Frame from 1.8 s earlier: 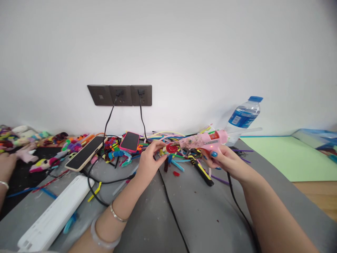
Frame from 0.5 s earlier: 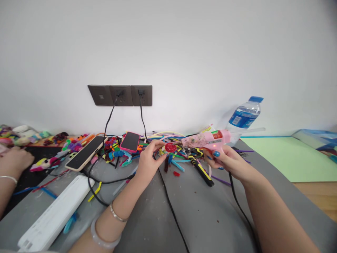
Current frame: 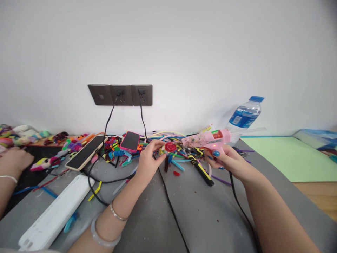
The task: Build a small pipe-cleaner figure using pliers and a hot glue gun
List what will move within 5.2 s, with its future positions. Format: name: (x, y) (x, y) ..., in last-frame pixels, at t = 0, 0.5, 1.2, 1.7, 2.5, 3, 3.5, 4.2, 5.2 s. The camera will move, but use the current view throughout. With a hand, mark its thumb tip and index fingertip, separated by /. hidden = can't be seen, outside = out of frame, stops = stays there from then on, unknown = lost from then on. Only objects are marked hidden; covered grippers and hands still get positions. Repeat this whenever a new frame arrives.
pink hot glue gun: (211, 139) (217, 139) (330, 194) (300, 197) (287, 194) stops
small red pipe-cleaner piece: (176, 174) (176, 174) (176, 174) (176, 174) (176, 174) (175, 178) (197, 139) (188, 136) (195, 122)
left hand: (165, 154)/(164, 145) (163, 152)/(163, 145) (168, 156)/(163, 150) (166, 154)/(161, 150) (167, 155)/(158, 151) (166, 155)/(159, 151) (168, 156)/(160, 152) (172, 157)/(168, 149) (174, 161)/(170, 152)
right hand: (212, 150)/(216, 162) (220, 147)/(220, 162) (299, 186)/(290, 189) (289, 199)/(301, 218) (182, 173)/(178, 175) (183, 178)/(179, 179) (197, 141)/(202, 144) (190, 137)/(190, 140) (194, 121)/(198, 125)

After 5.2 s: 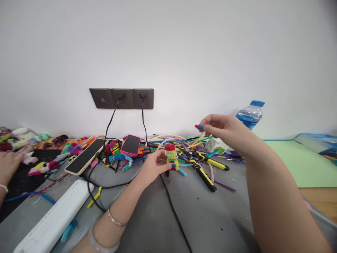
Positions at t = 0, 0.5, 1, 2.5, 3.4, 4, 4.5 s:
red and yellow pipe-cleaner figure: (172, 156) (174, 161) (173, 159) (178, 162) (175, 157) stops
small red pipe-cleaner piece: (197, 126) (183, 141) (176, 146) hidden (179, 146) (179, 147) (183, 143)
left hand: (176, 165)/(172, 156) (180, 171)/(180, 154) (178, 171)/(178, 157) (176, 169)/(176, 160) (174, 165)/(174, 156) stops
right hand: (197, 125)/(200, 129) (185, 142)/(187, 146) (179, 148)/(181, 151) unknown

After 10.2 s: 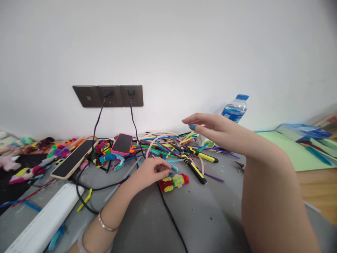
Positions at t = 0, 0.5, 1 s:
left hand: (170, 171)/(171, 171) (157, 155)/(164, 155) (161, 156)/(160, 150)
right hand: (192, 128)/(182, 126) (182, 144)/(173, 141) (163, 119)/(150, 130)

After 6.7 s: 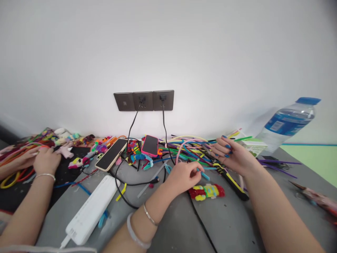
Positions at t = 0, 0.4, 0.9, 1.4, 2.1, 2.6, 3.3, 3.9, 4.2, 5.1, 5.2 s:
magenta pipe cleaner: hidden hidden hidden (170, 143) (204, 150) (205, 151) (208, 152) (208, 152) (208, 153) (206, 150) (205, 150)
left hand: (198, 173)/(204, 173) (195, 166)/(197, 167) (197, 169)/(200, 171) (194, 163)/(197, 163) (191, 158)/(193, 158) (195, 160)/(196, 160) (198, 163)/(200, 163) (195, 163)/(198, 163) (197, 166)/(201, 167) (192, 155)/(192, 156) (194, 156)/(192, 156)
right hand: (220, 135)/(230, 148) (164, 170)/(159, 169) (134, 164)/(141, 172) (180, 135)/(178, 135) (209, 147)/(206, 144) (209, 147)/(209, 148) (211, 148)/(211, 148) (212, 147)/(211, 147) (210, 148)/(210, 149) (214, 144)/(215, 146) (212, 145)/(213, 147)

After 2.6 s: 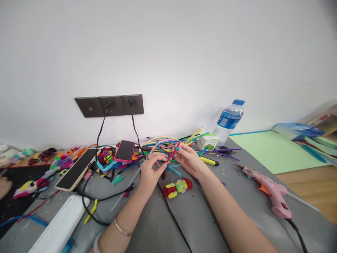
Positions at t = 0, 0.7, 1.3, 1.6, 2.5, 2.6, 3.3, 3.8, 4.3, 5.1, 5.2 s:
left hand: (165, 162)/(167, 162) (168, 164)/(170, 165) (166, 165)/(168, 165) (168, 167)/(171, 168) (162, 158)/(163, 159) (164, 159)/(164, 159) (165, 163)/(165, 165) (166, 161)/(166, 161) (164, 158)/(163, 159) (170, 166)/(172, 169) (166, 160)/(168, 164)

